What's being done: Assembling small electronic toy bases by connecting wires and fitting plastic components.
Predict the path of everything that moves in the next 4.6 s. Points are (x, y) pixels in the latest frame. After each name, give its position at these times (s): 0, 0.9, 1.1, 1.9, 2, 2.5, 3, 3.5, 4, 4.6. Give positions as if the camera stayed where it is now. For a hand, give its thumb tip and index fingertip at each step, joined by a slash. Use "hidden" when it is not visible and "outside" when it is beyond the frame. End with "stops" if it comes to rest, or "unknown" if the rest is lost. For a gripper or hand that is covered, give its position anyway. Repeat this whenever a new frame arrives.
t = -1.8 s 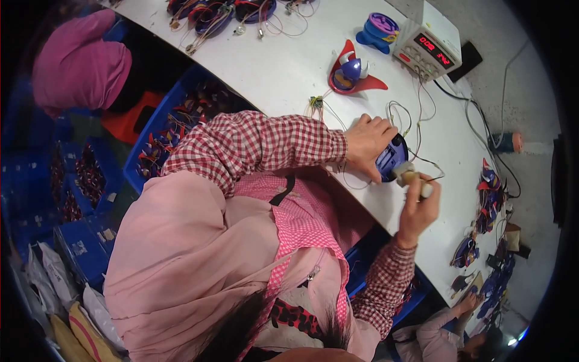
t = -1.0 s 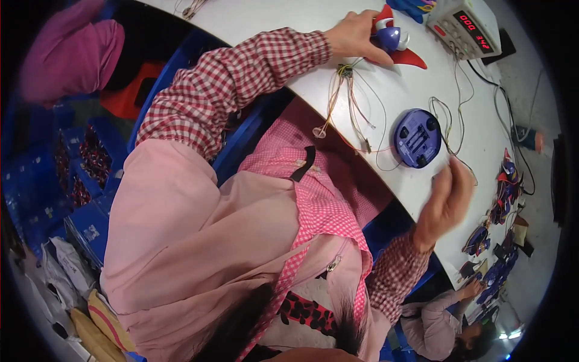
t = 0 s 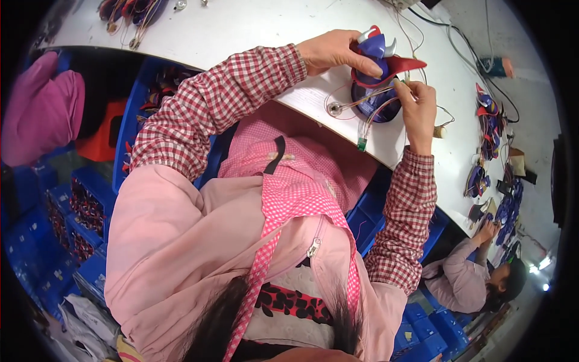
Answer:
purple horned toy head with red collar: (376, 56) (364, 46) (325, 37) (91, 95) (100, 126) (163, 106) hidden hidden hidden hidden
round purple toy base: (376, 100) (369, 78) (334, 70) (107, 86) (118, 122) hidden hidden hidden hidden hidden
green circuit board with wires: (394, 86) (349, 95) (302, 89) (112, 112) (121, 139) hidden hidden hidden hidden hidden
round purple toy base: hidden hidden hidden hidden hidden hidden (481, 156) (461, 154) (463, 163) (504, 209)
left hand: (378, 73)/(378, 54) (370, 54)/(368, 41) (324, 46)/(327, 25) (87, 103)/(87, 88) (103, 128)/(99, 121) (166, 113)/(162, 105) (181, 66)/(179, 60) (477, 155)/(473, 115) (484, 148)/(471, 131) unknown
right hand: (400, 83)/(409, 84) (392, 47)/(391, 47) (386, 40)/(379, 38) (334, 90)/(339, 84) (334, 90)/(338, 84) (342, 101)/(341, 96) (448, 151)/(456, 146) (468, 159)/(463, 163) (466, 174)/(463, 174) (497, 218)/(494, 217)

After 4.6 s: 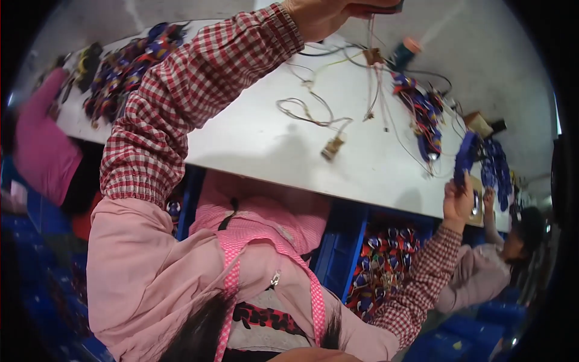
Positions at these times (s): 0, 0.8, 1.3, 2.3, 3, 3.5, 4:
wired battery test plug: (333, 148) (333, 148) (333, 148) (300, 131) stops
purple horned toy head with red collar: (378, 6) (213, 93) (219, 87) (218, 96) stops
round purple toy base: (465, 158) (294, 138) (300, 135) (299, 136) (300, 137) (296, 134) (296, 134)
tan circuit board with wires: (373, 57) (215, 129) (225, 120) (225, 120) (225, 120) (225, 120) (233, 121)
left hand: (416, 0)/outside (231, 95)/(226, 78) (236, 98)/(222, 79) (287, 123)/(286, 114) (287, 122)/(286, 114) (206, 157)/(207, 158) (217, 165)/(217, 161)
right hand: (465, 173)/(461, 175) (311, 141)/(311, 144) (337, 154)/(352, 145) (299, 130)/(306, 126) (294, 127)/(302, 126) (273, 162)/(276, 150) (242, 164)/(243, 159)

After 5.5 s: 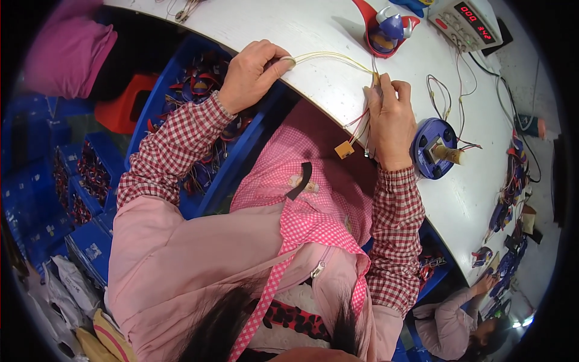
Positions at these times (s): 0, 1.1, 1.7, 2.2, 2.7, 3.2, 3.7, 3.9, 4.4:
left hand: (289, 64)/(285, 56) (313, 99)/(314, 96) (319, 113)/(320, 114) (317, 113)/(319, 114) (295, 115)/(294, 114) (352, 151)/(345, 158) (352, 149)/(343, 155) (351, 149)/(343, 156) (345, 148)/(337, 152)
right hand: (371, 92)/(384, 80) (351, 143)/(341, 145) (361, 150)/(351, 150) (359, 150)/(349, 151) (358, 149)/(349, 151) (361, 152)/(350, 147) (357, 160)/(363, 156) (354, 160)/(360, 157) (354, 170)/(360, 165)

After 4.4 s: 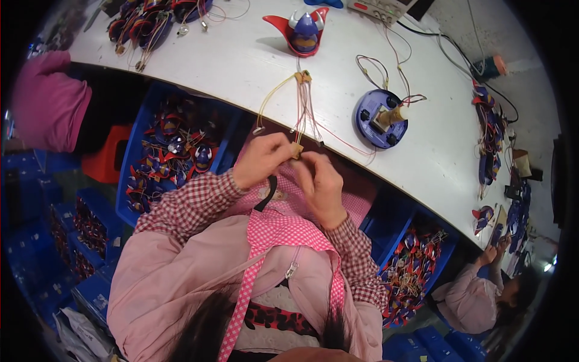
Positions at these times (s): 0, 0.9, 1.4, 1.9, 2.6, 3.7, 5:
wired battery test plug: (390, 118) (414, 127) (429, 141) stops
purple horned toy head with red collar: (304, 33) (304, 33) (304, 33) (308, 26) (377, 94) (92, 125) hidden
round purple toy base: (381, 119) (386, 119) (380, 122) (380, 122) (377, 132) (130, 105) hidden
tan circuit board with wires: (303, 78) (296, 78) (296, 78) (294, 77) (363, 148) (117, 142) hidden
left hand: (293, 149)/(288, 155) (375, 148)/(384, 92) (290, 74)/(268, 45) (319, 51)/(292, 31) (375, 114)/(376, 93) (97, 121)/(108, 103) (353, 88)/(357, 75)
right hand: (307, 166)/(310, 160) (418, 121)/(422, 121) (445, 135)/(449, 134) (294, 83)/(308, 75) (403, 105)/(410, 101) (302, 85)/(303, 76) (497, 179)/(497, 177)

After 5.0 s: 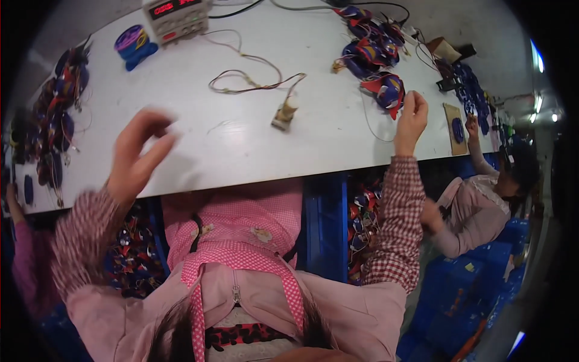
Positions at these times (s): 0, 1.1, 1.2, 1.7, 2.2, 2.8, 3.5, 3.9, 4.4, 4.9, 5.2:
wired battery test plug: (284, 116) (284, 116) (284, 116) (284, 116) (284, 116) (233, 127) (201, 125) (186, 106) (234, 145) (231, 137) (231, 137)
purple horned toy head with red collar: (385, 91) (445, 128) (438, 155) (138, 113) (130, 113) (130, 131) stops
round purple toy base: hidden (430, 153) (432, 165) (225, 141) (222, 126) (233, 128) (231, 111) (221, 115) (235, 138) stops
green circuit board with wires: hidden (420, 184) (404, 254) (113, 193) (113, 193) (113, 193) (113, 193) (113, 193) (113, 193) (130, 193) (129, 188)
left hand: (173, 142)/(173, 127) (415, 147)/(436, 92) (391, 172)/(442, 98) (131, 123)/(149, 95) (150, 120)/(151, 91) (214, 114)/(207, 109) (192, 112)/(196, 114) (178, 104)/(184, 100) (114, 200)/(115, 194) (123, 183)/(120, 174) (143, 214)/(131, 202)
right hand: (408, 95)/(409, 92) (440, 156)/(437, 151) (442, 162)/(438, 156) (252, 132)/(253, 137) (305, 122)/(315, 115) (235, 124)/(239, 113) (200, 142)/(207, 124) (187, 126)/(197, 116) (225, 163)/(236, 137) (141, 174)/(147, 165) (140, 168)/(149, 160)

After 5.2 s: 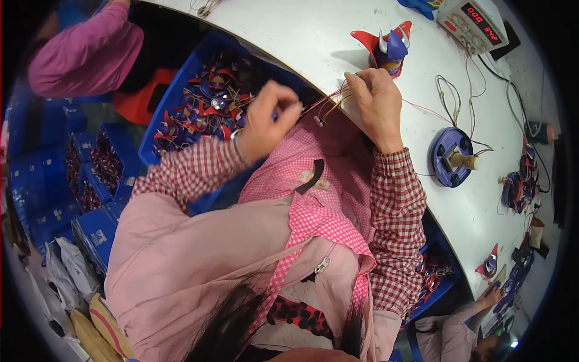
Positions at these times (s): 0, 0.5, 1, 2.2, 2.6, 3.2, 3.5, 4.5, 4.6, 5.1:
green circuit board with wires: (351, 86) (349, 70) (352, 64) (347, 71) (349, 70) (349, 71) (350, 72) (358, 78) (365, 92) (365, 92)
left hand: (301, 111)/(299, 89) (318, 128)/(323, 123) (316, 129)/(329, 137) (326, 141)/(325, 144) (324, 141)/(324, 145) (327, 141)/(327, 146) (327, 141)/(326, 146) (330, 143)/(332, 148) (317, 147)/(320, 150) (434, 181)/(463, 130)
right hand: (350, 77)/(360, 80) (362, 84)/(381, 71) (326, 144)/(330, 133) (337, 151)/(343, 145) unknown

